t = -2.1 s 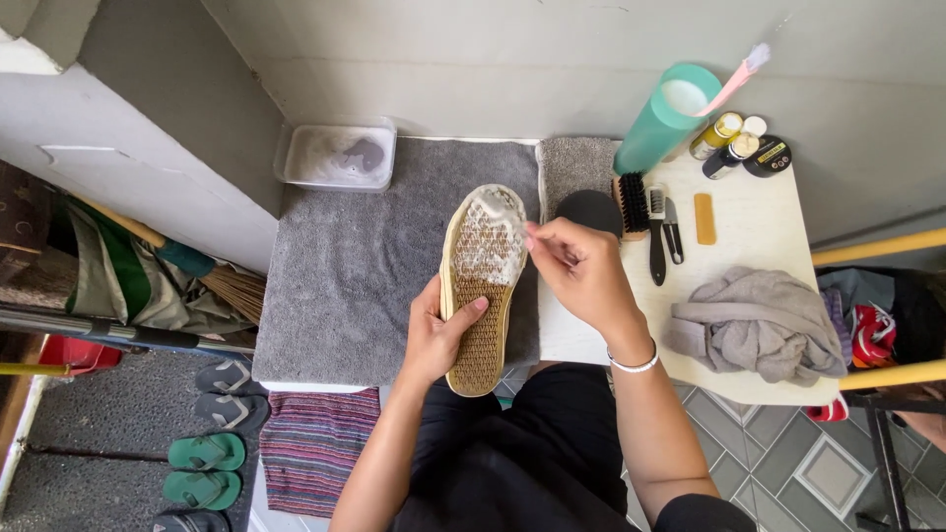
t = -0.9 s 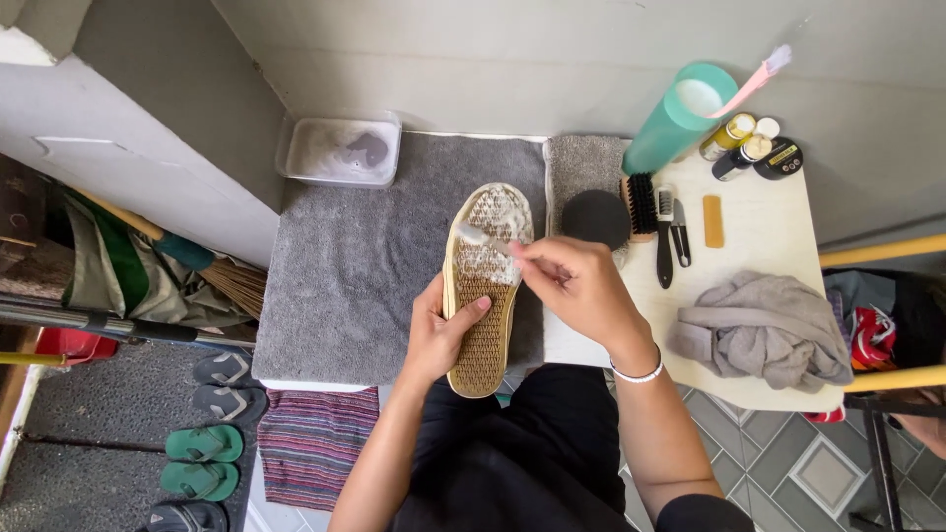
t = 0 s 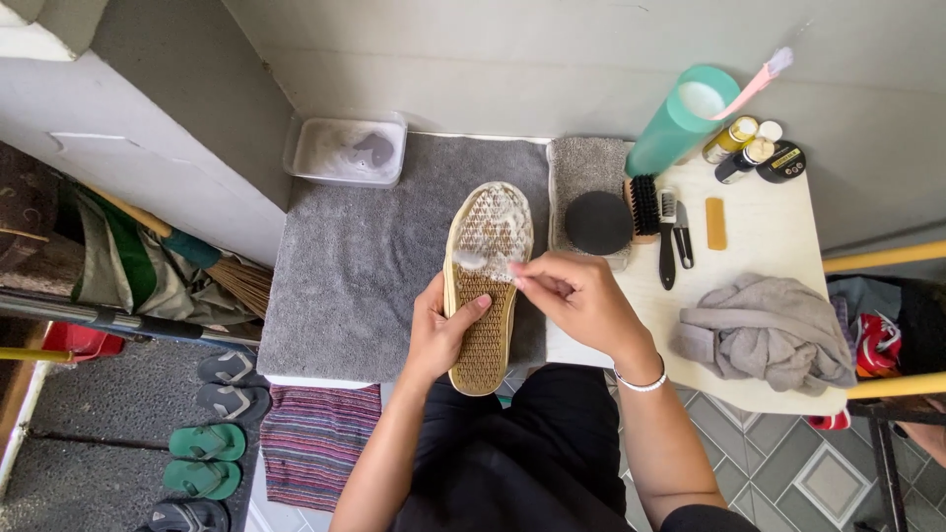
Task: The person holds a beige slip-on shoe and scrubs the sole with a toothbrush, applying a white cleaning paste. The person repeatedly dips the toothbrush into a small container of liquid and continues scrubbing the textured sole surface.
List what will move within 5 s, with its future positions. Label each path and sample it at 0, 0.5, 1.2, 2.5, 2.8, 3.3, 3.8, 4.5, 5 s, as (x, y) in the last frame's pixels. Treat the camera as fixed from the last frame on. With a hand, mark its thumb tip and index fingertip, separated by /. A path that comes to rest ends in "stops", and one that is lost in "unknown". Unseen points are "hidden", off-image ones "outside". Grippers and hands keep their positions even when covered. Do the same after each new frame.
gray toothbrush with white head: (500, 269) (505, 247) (506, 268) (550, 231) (535, 216) (531, 213) (529, 211) (541, 217) (518, 231)
right hand: (523, 273)/(516, 277) (525, 270)/(517, 269) (531, 274)/(522, 271) (560, 259)/(552, 254) (545, 245)/(535, 244) (537, 244)/(529, 246) (544, 240)/(534, 238) (550, 242)/(540, 243) (527, 259)/(521, 255)

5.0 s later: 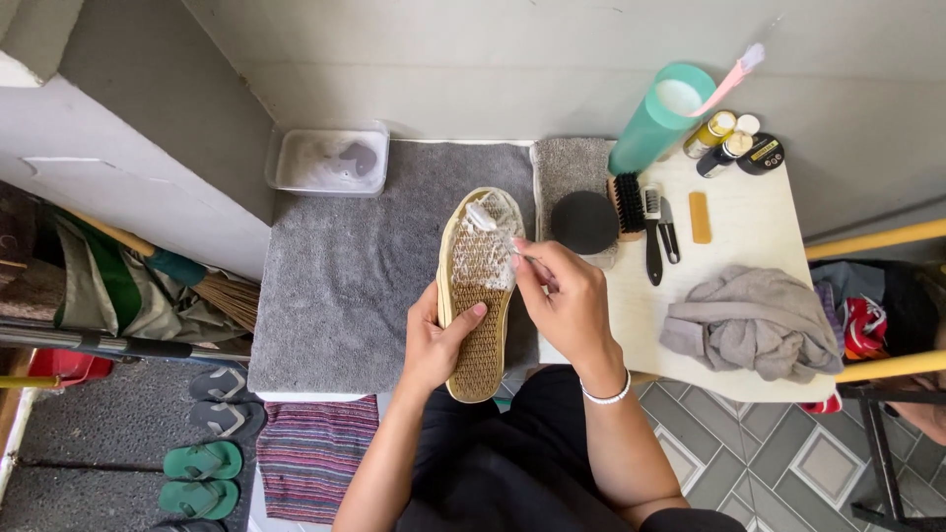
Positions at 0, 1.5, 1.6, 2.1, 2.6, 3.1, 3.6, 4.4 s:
gray toothbrush with white head: (504, 236) (535, 228) (527, 218) (505, 218) (502, 237) (495, 252) (486, 279) (501, 262)
right hand: (515, 264)/(508, 261) (549, 250)/(544, 248) (536, 243)/(529, 243) (527, 237)/(522, 239) (515, 264)/(511, 271) (509, 269)/(508, 278) (512, 280)/(505, 285) (516, 284)/(510, 291)

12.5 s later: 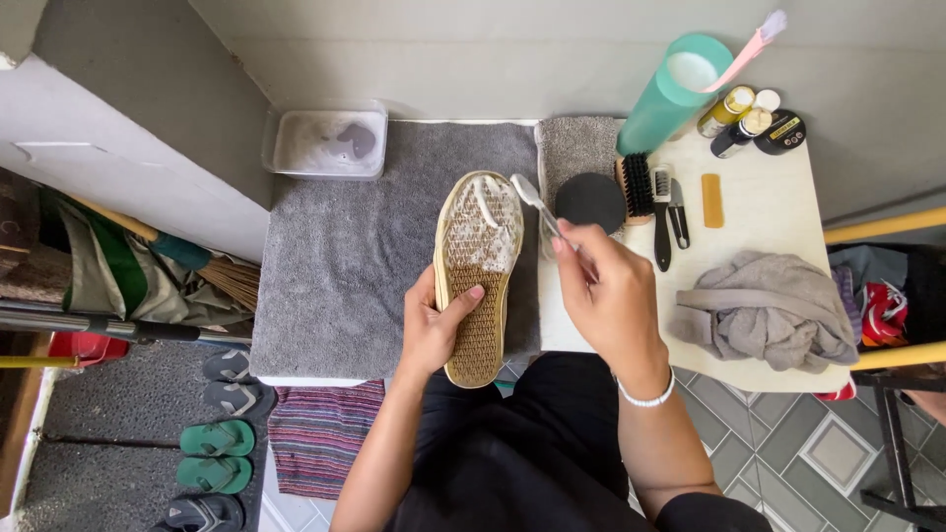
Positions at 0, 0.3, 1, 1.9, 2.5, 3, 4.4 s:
gray toothbrush with white head: (545, 216) (522, 216) (489, 227) (481, 258) (500, 255) (515, 260) (523, 191)
right hand: (552, 241)/(549, 241) (534, 238)/(530, 246) (518, 236)/(515, 240) (509, 264)/(502, 270) (524, 264)/(517, 265) (540, 266)/(533, 259) (531, 215)/(526, 214)

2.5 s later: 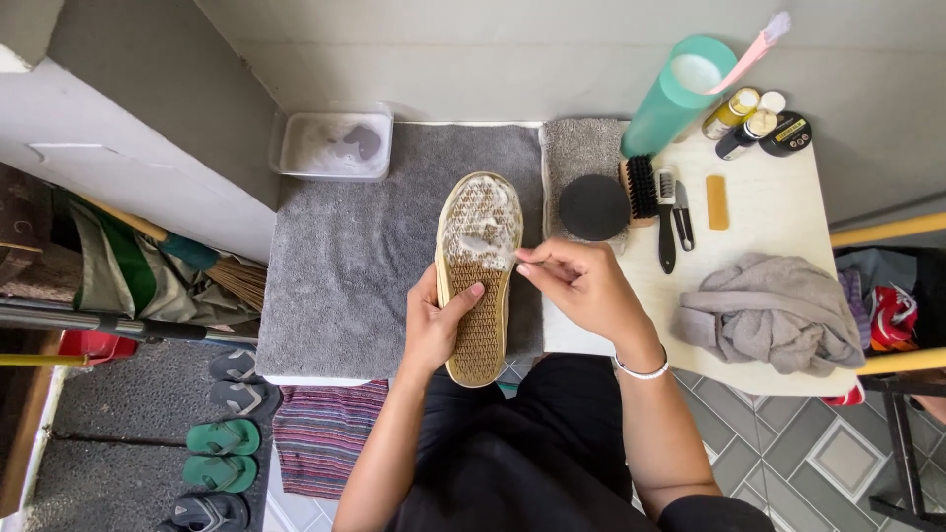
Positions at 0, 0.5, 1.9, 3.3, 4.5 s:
gray toothbrush with white head: (504, 254) (518, 259) (527, 191) (512, 197) (506, 232)
right hand: (528, 264)/(520, 265) (544, 265)/(537, 258) (535, 214)/(530, 213) (527, 216)/(521, 214) (518, 264)/(515, 271)

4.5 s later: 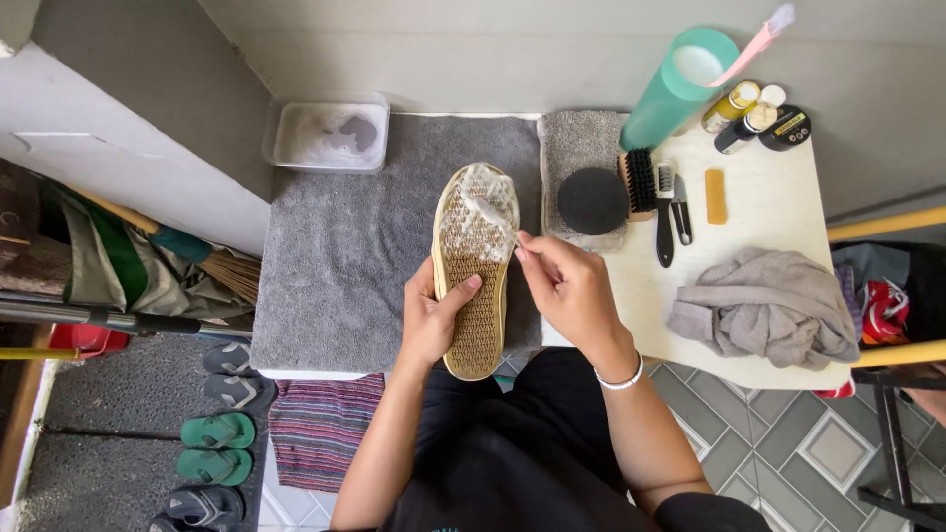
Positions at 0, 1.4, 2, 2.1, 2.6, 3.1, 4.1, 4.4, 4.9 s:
gray toothbrush with white head: (506, 226) (505, 186) (514, 236) (507, 247) (511, 241) (529, 254) (531, 194) (528, 192) (542, 210)
right hand: (517, 259)/(515, 266) (519, 212)/(516, 213) (531, 254)/(528, 257) (534, 255)/(531, 255) (536, 254)/(531, 253) (549, 275)/(544, 271) (545, 214)/(541, 211) (540, 211)/(534, 208) (558, 230)/(552, 224)

